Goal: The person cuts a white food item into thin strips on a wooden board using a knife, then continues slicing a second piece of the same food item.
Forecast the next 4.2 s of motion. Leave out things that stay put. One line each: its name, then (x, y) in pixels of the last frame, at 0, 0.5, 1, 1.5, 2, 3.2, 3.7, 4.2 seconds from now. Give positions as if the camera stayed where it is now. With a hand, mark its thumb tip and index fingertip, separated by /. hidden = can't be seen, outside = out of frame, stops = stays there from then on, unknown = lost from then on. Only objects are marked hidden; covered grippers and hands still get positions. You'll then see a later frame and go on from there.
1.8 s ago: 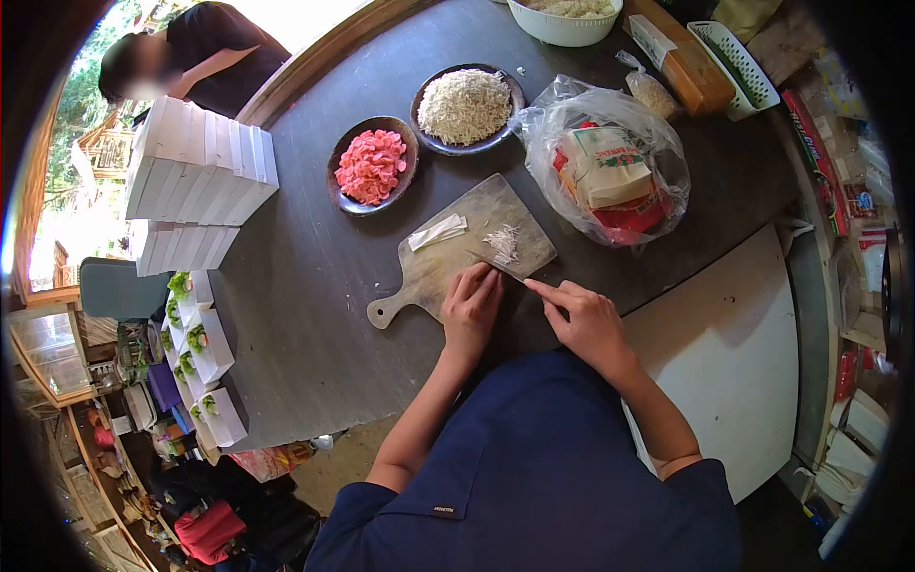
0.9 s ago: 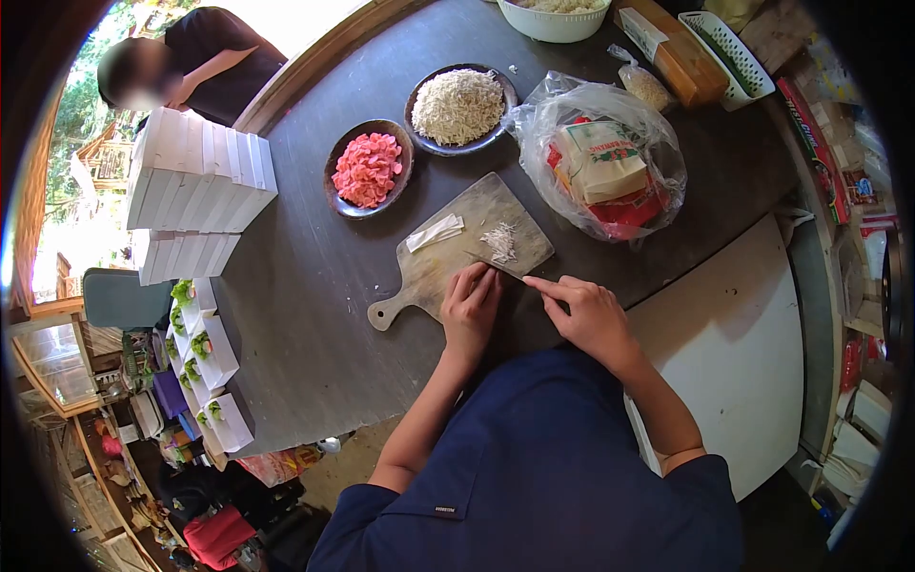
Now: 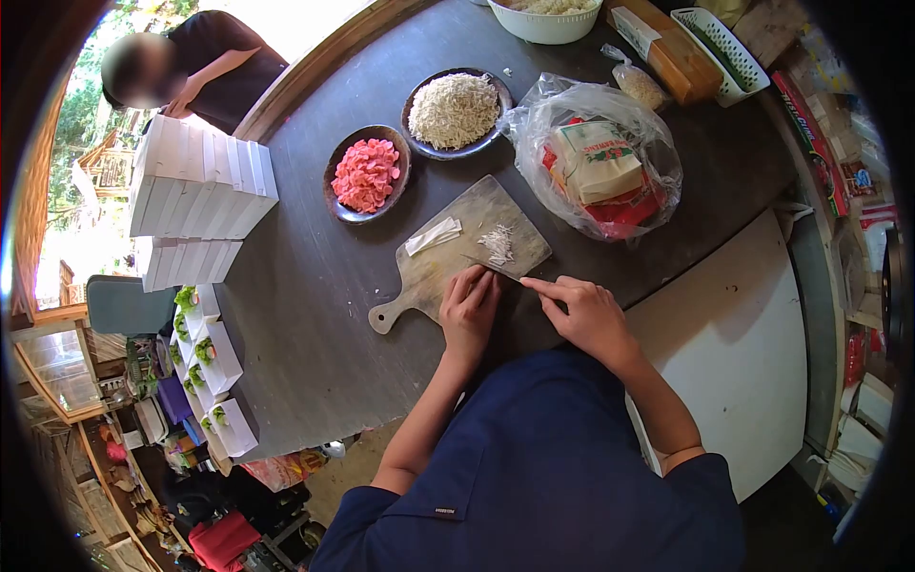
small knife with green handle: (516, 279) (500, 270) (515, 279) (512, 277) (509, 278) (514, 280) (505, 271) (515, 281)
right hand: (543, 300)/(524, 277) (527, 291)/(508, 269) (542, 299)/(523, 276) (540, 297)/(520, 275) (537, 298)/(519, 276) (541, 302)/(522, 279) (530, 291)/(513, 270) (541, 301)/(523, 280)

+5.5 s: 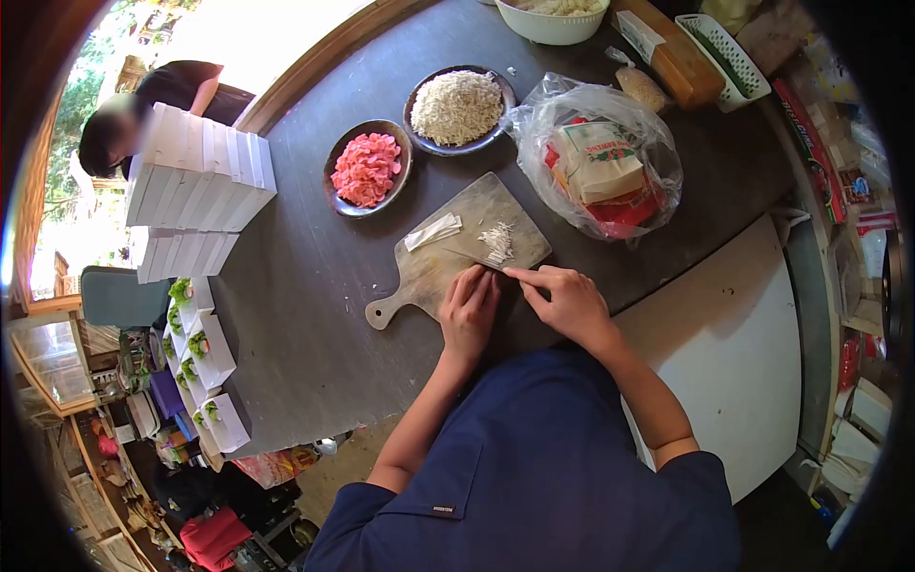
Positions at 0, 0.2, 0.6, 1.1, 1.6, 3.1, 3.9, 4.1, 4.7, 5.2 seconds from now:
small knife with green handle: (500, 269) (509, 275) (514, 280) (505, 270) (530, 294) (533, 297) (531, 300) (532, 301) (520, 284) (535, 300)
right hand: (525, 287)/(508, 267) (533, 293)/(516, 273) (539, 297)/(523, 277) (527, 289)/(511, 267) (544, 304)/(533, 280) (535, 300)/(555, 320) (532, 304)/(551, 325) (532, 307)/(552, 327) (519, 287)/(539, 307) (534, 305)/(549, 326)

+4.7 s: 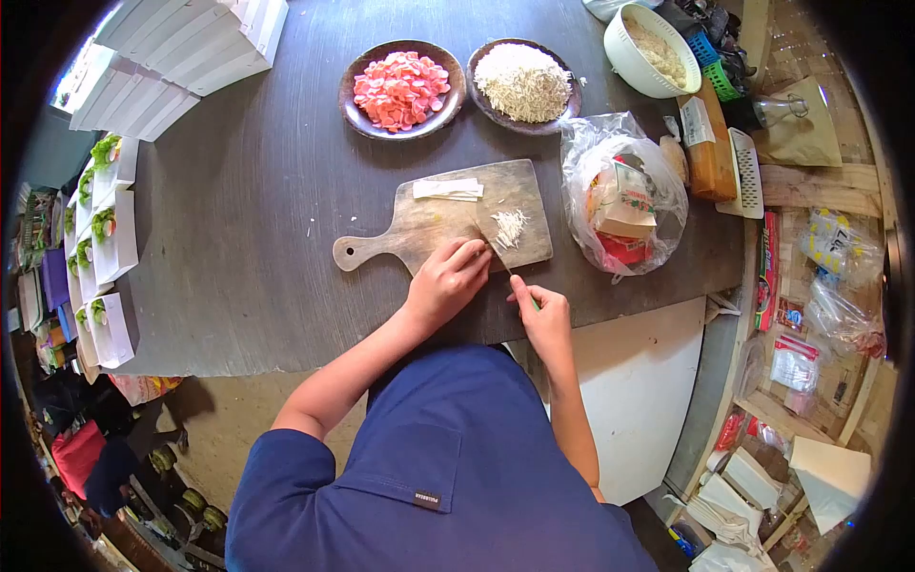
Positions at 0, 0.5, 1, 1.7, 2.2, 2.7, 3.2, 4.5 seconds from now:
small knife with green handle: (510, 275) (520, 295) (517, 277) (516, 288) (520, 288) (513, 271) (513, 289) (513, 288)
right hand: (514, 279)/(516, 301) (523, 301)/(521, 323) (519, 284)/(517, 307) (518, 292)/(519, 313) (523, 293)/(523, 315) (515, 275)/(515, 298) (516, 296)/(517, 316) (515, 295)/(517, 316)

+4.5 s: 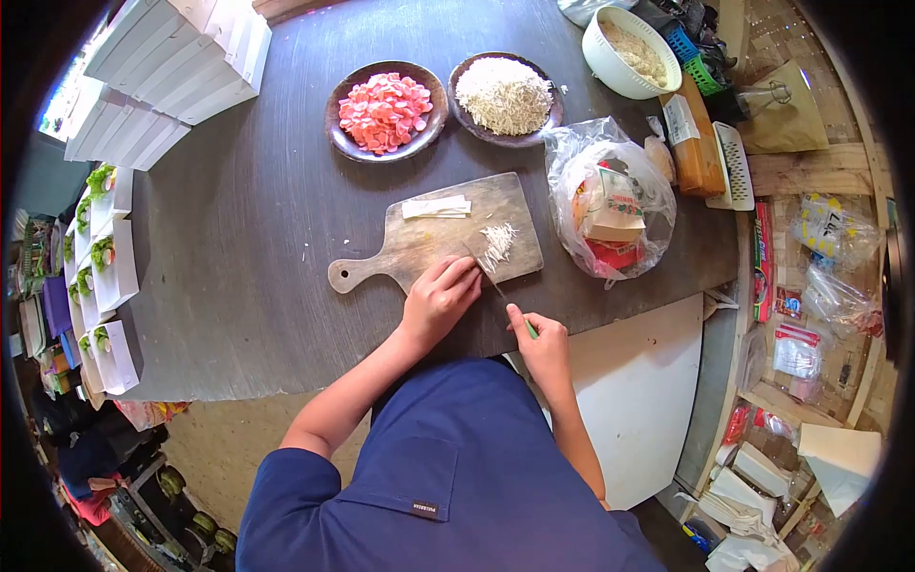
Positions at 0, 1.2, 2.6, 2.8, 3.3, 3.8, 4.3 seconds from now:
small knife with green handle: (506, 300) (499, 284) (500, 296) (498, 293) (499, 294) (489, 282) (496, 292)
right hand: (508, 307)/(512, 327) (504, 290)/(510, 314) (506, 303)/(516, 330) (505, 301)/(513, 327) (505, 302)/(515, 327) (496, 288)/(506, 314) (503, 301)/(512, 326)

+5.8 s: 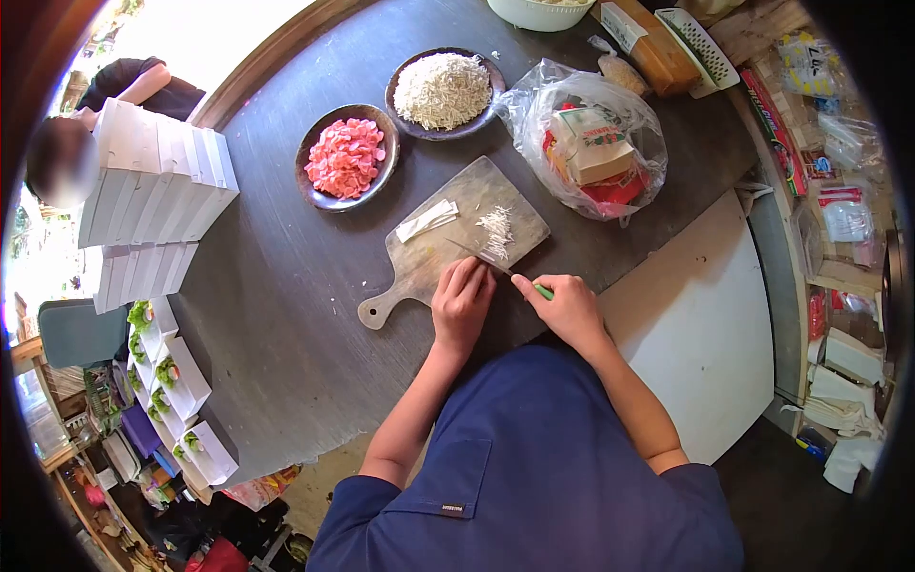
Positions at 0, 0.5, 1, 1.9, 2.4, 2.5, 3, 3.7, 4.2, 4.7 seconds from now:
right hand: (516, 279)/(540, 298) (512, 275)/(536, 295) (520, 280)/(543, 302) (517, 282)/(538, 291) (506, 274)/(527, 287) (506, 273)/(525, 287) (517, 282)/(539, 292) (513, 275)/(536, 290) (517, 283)/(541, 296) (510, 278)/(534, 296)

